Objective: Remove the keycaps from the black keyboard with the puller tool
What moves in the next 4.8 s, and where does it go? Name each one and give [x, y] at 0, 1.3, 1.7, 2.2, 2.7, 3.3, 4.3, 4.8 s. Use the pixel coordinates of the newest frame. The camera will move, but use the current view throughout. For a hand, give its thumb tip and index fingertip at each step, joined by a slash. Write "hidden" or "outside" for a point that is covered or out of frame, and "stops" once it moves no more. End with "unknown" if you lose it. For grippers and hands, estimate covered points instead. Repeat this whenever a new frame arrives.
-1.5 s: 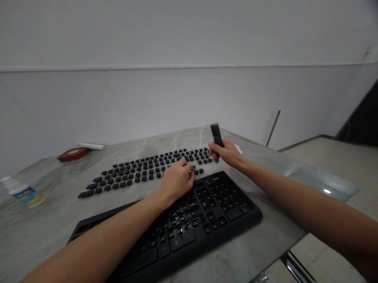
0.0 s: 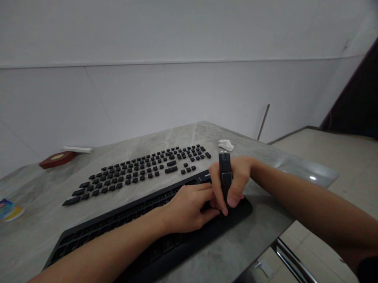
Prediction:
black keycap puller tool: [226, 176] [252, 180] [258, 182] [269, 185] [258, 172] [218, 136] [208, 154] [207, 155]
wide black keycap: hidden hidden hidden hidden hidden [197, 168] [206, 165] [205, 166]
right hand: [233, 209]/[224, 213] [224, 182]/[241, 204] [231, 182]/[250, 203] [241, 180]/[257, 203] [229, 170]/[247, 189] [204, 144]/[217, 151] [206, 161]/[213, 164] [203, 161]/[208, 164]

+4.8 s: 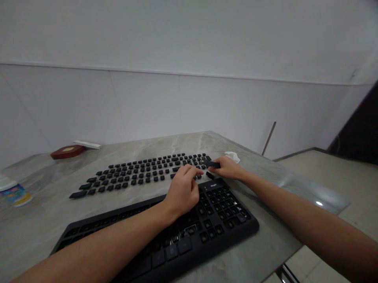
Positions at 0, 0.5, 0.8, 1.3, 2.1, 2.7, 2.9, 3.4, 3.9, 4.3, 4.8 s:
black keycap puller tool: [213, 164] [210, 168] [210, 170] [210, 170] [230, 161] [236, 172] [238, 173] [243, 180] [245, 181] stops
left hand: [192, 181]/[203, 177] [193, 181]/[204, 177] [193, 181]/[204, 179] [193, 182]/[204, 180] [210, 204]/[217, 208] [221, 195]/[225, 189] [226, 203]/[226, 208] [232, 219]/[237, 218] [236, 220]/[241, 219] [238, 221]/[242, 219] [239, 223]/[243, 221]
right hand: [209, 171]/[213, 174] [208, 176]/[214, 177] [209, 177]/[212, 177] [210, 177]/[208, 177] [220, 153]/[210, 175] [230, 172]/[205, 183] [229, 179]/[212, 187] [242, 203]/[245, 202] [247, 205]/[250, 204] [249, 207]/[251, 205] [250, 210]/[251, 208]

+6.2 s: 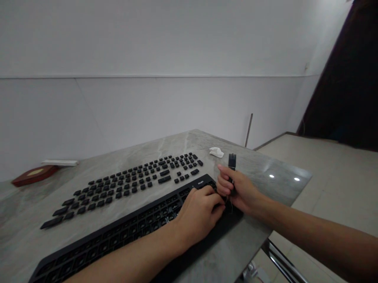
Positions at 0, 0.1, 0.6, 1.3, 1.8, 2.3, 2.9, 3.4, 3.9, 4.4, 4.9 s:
black keycap puller tool: [232, 171] [235, 170] [241, 173] [247, 171] [207, 146] [207, 150] [205, 151] [206, 150] [205, 161] [199, 167] [200, 156]
small black keycap: hidden hidden hidden hidden [193, 184] [190, 177] [191, 175] [190, 177] hidden hidden hidden
left hand: [222, 207]/[225, 209] [222, 206]/[225, 208] [223, 207]/[224, 210] [232, 210]/[226, 216] [201, 182]/[207, 182] [192, 175]/[190, 174] [192, 170]/[188, 167] [195, 172]/[191, 169] [197, 185]/[193, 178] [194, 179]/[187, 167] [192, 182]/[188, 169]
right hand: [218, 163]/[226, 179] [221, 166]/[228, 181] [224, 173]/[235, 187] [230, 170]/[241, 183] [192, 154]/[205, 161] [196, 143]/[198, 156] [193, 147]/[195, 158] [193, 148]/[196, 159] [187, 167]/[192, 174] [191, 175]/[197, 176] [197, 168]/[197, 168]

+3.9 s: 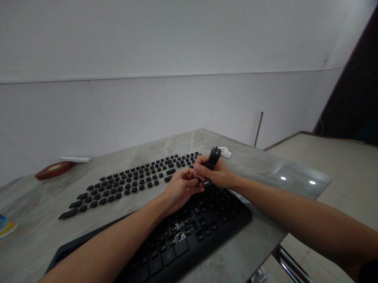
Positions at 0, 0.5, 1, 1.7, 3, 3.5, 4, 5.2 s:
black keycap puller tool: [212, 160] [205, 166] [207, 156] [208, 163] [204, 164] [206, 155] [205, 158] [204, 164]
left hand: [203, 184]/[200, 178] [200, 178]/[193, 167] [198, 181]/[194, 168] [193, 187]/[195, 172] [189, 187]/[192, 173] [200, 174]/[194, 170] [200, 173]/[196, 171] [191, 179]/[197, 180]
right hand: [194, 167]/[198, 174] [197, 175]/[203, 175] [203, 167]/[204, 167] [212, 172]/[210, 171] [204, 172]/[204, 172] [199, 168]/[200, 169] [200, 173]/[199, 174] [206, 171]/[207, 170]

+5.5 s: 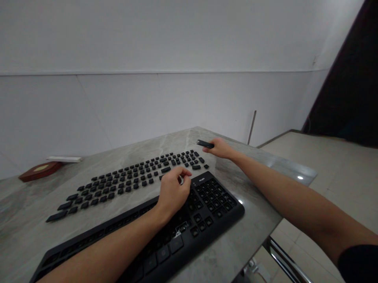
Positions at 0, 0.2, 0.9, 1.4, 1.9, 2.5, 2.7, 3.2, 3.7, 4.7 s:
black keycap puller tool: [206, 145] [206, 149] [205, 151] [207, 150] [204, 211] [207, 182] [218, 156] [214, 165] [218, 168] [180, 189]
left hand: [187, 178]/[192, 178] [187, 178]/[192, 178] [187, 178]/[192, 178] [187, 179]/[193, 180] [185, 178]/[190, 175] [202, 203]/[210, 208] [204, 211]/[218, 216] [207, 215]/[215, 220] [205, 214]/[216, 219] [97, 243]/[114, 239]
right hand: [203, 152]/[206, 154] [206, 153]/[209, 151] [207, 156]/[208, 154] [206, 159]/[211, 159] [217, 215]/[217, 209] [216, 199]/[218, 192] [213, 178]/[225, 179] [207, 172]/[215, 194] [219, 194]/[220, 198] [159, 227]/[161, 217]

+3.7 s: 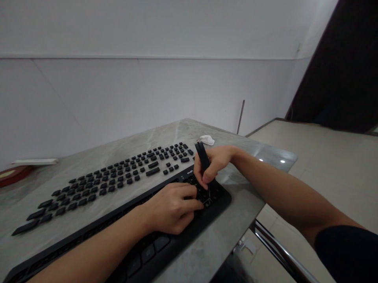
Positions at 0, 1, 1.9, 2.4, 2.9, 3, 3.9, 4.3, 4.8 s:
black keycap puller tool: [204, 160] [159, 187] outside outside outside outside outside outside outside
left hand: [192, 207]/[203, 211] [69, 253]/[92, 246] outside outside outside outside outside outside outside
right hand: [205, 186]/[206, 189] [135, 232]/[140, 219] outside outside outside outside outside outside outside

